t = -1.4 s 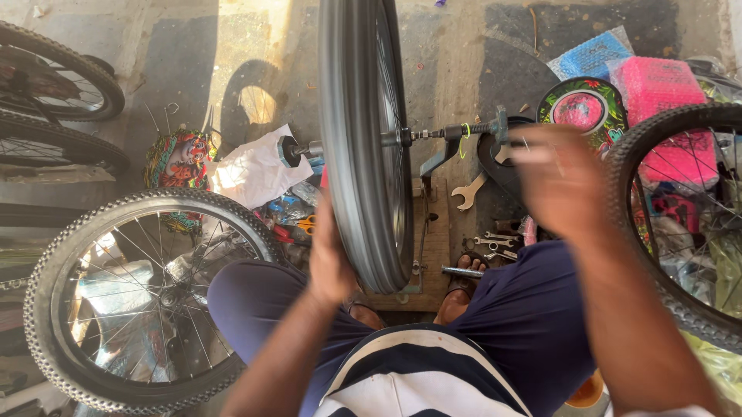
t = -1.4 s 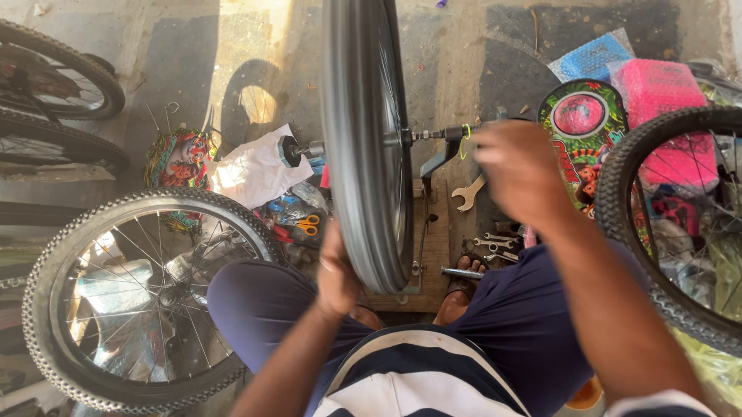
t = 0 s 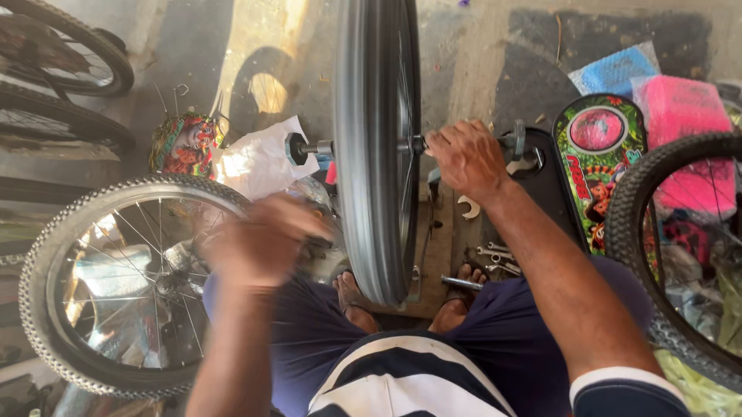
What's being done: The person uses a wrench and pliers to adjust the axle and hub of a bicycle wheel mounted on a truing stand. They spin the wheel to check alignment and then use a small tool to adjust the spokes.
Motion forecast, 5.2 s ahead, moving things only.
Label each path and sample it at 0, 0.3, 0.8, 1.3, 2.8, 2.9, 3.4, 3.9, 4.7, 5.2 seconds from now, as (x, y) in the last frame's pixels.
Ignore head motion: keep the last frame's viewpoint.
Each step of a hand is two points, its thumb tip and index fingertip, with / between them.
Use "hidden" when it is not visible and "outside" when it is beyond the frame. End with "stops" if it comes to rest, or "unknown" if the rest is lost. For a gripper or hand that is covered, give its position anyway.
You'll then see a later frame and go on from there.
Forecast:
left hand: (243, 214)/(299, 207) (106, 184)/(194, 169) (319, 226)/(346, 189) (341, 254)/(362, 198) (317, 87)/(347, 69) (314, 96)/(366, 83) (331, 238)/(350, 234) (373, 193)/(405, 191) (246, 184)/(319, 175) (261, 213)/(319, 205)

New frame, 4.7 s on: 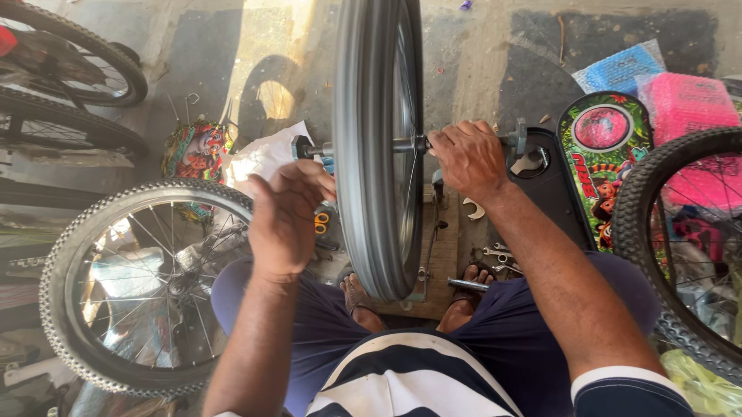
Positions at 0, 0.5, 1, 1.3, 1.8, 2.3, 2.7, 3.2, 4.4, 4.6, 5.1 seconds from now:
black bicycle wheel with knobby tire: (379, 144) (376, 144) (378, 144) (375, 143) (377, 144) (381, 144) (376, 146) (375, 146) (382, 151) (388, 152) (410, 143)
left hand: (244, 179)/(316, 169) (259, 207)/(317, 199) (273, 209)/(326, 202) (277, 209)/(329, 203) (284, 211)/(334, 204) (379, 227)/(399, 220) (242, 62)/(304, 52) (318, 62)/(368, 79) (336, 37)/(390, 59) (339, 48)/(395, 67) (351, 227)/(357, 226)

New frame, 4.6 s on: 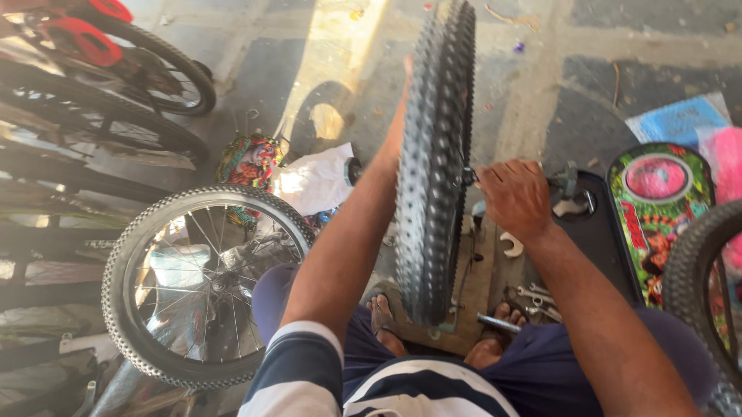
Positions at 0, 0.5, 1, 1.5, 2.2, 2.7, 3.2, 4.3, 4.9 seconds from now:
black bicycle wheel with knobby tire: (436, 171) (454, 167) (447, 170) (428, 176) (424, 172) (423, 176) (422, 174) (432, 187) (432, 187)
left hand: (410, 70)/(460, 92) (391, 239)/(397, 239) (369, 144)/(358, 138) (382, 145)/(378, 149) (378, 148)/(373, 146) (377, 148)/(371, 147) (378, 146)/(369, 147) (361, 274)/(386, 280) (362, 291)/(385, 295)
right hand: (479, 184)/(482, 171) (485, 174)/(485, 166) (483, 180)/(483, 168) (485, 179)/(489, 173) (510, 184)/(528, 161) (528, 165)/(553, 170) (527, 188)/(535, 177) (464, 218)/(479, 220) (461, 216)/(476, 217)

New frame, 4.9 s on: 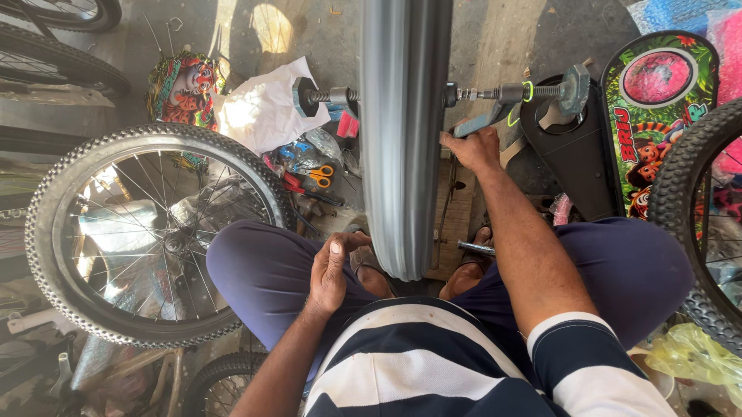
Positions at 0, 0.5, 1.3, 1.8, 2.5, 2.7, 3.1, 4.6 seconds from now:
black bicycle wheel with knobby tire: (405, 104) (405, 104) (372, 101) (411, 70) (396, 54) (411, 57) (404, 64) (258, 78)
small round metal spoke wrench: hidden hidden hidden hidden (547, 10) (550, 3) (487, 10) hidden
metal truing stand with wooden base: (451, 182) (451, 182) (451, 182) (451, 182) (451, 182) (451, 182) (451, 182) (374, 143)
left hand: (335, 244)/(363, 241) (335, 248)/(363, 245) (420, 269)/(389, 242) (436, 278)/(384, 208) (410, 198)/(340, 139) (399, 222)/(358, 184) (385, 214)/(307, 143) (249, 189)/(195, 184)
right hand: (438, 137)/(454, 136) (436, 138)/(455, 146) (450, 210)/(455, 198) (435, 206)/(438, 205) (530, 8)/(554, 5) (529, 5)/(549, 10) (507, 10)/(495, 12) (273, 56)/(286, 39)

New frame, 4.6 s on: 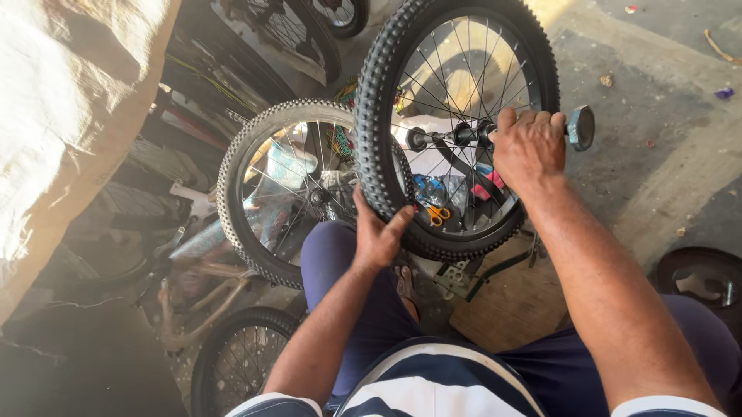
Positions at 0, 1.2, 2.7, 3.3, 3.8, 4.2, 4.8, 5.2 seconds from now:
black bicycle wheel with knobby tire: (459, 130) (489, 149) (481, 156) (486, 157) stops
small round metal spoke wrench: hidden (518, 168) (435, 193) (433, 189) (434, 186) (436, 191) (422, 189) (421, 193)
metal truing stand with wooden base: (516, 237) (524, 268) (548, 248) stops
left hand: (406, 207)/(366, 175) (373, 130)/(362, 109) (419, 102)/(406, 67) stops
right hand: (494, 126)/(512, 121) (500, 182)/(524, 179) (432, 209)/(438, 193) (426, 207)/(435, 191) (428, 204)/(436, 189) (430, 210)/(436, 194) (422, 195)/(417, 187) (420, 201)/(425, 195)

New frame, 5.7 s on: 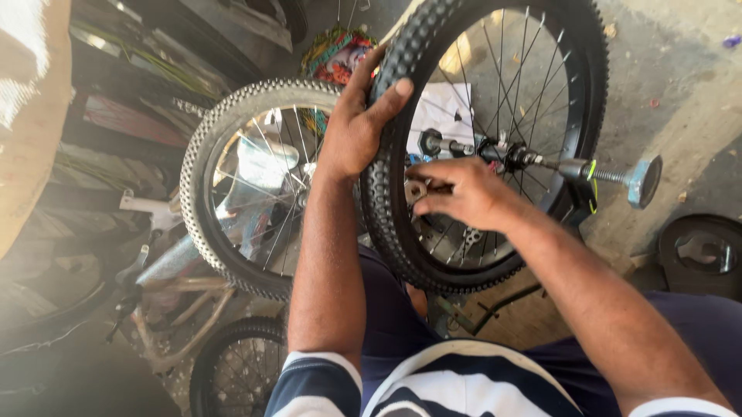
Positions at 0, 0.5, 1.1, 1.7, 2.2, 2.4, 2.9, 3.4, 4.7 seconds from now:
small round metal spoke wrench: (415, 191) (416, 190) (414, 191) (411, 176) (412, 180) (413, 183) (412, 183) (412, 181) (413, 192)
right hand: (418, 204)/(412, 178) (419, 197)/(412, 181) (409, 209)/(418, 201) (413, 181)/(406, 171) (413, 198)/(413, 181) (401, 195)/(401, 175) (406, 194)/(407, 176) (415, 195)/(418, 188) (413, 201)/(411, 194)

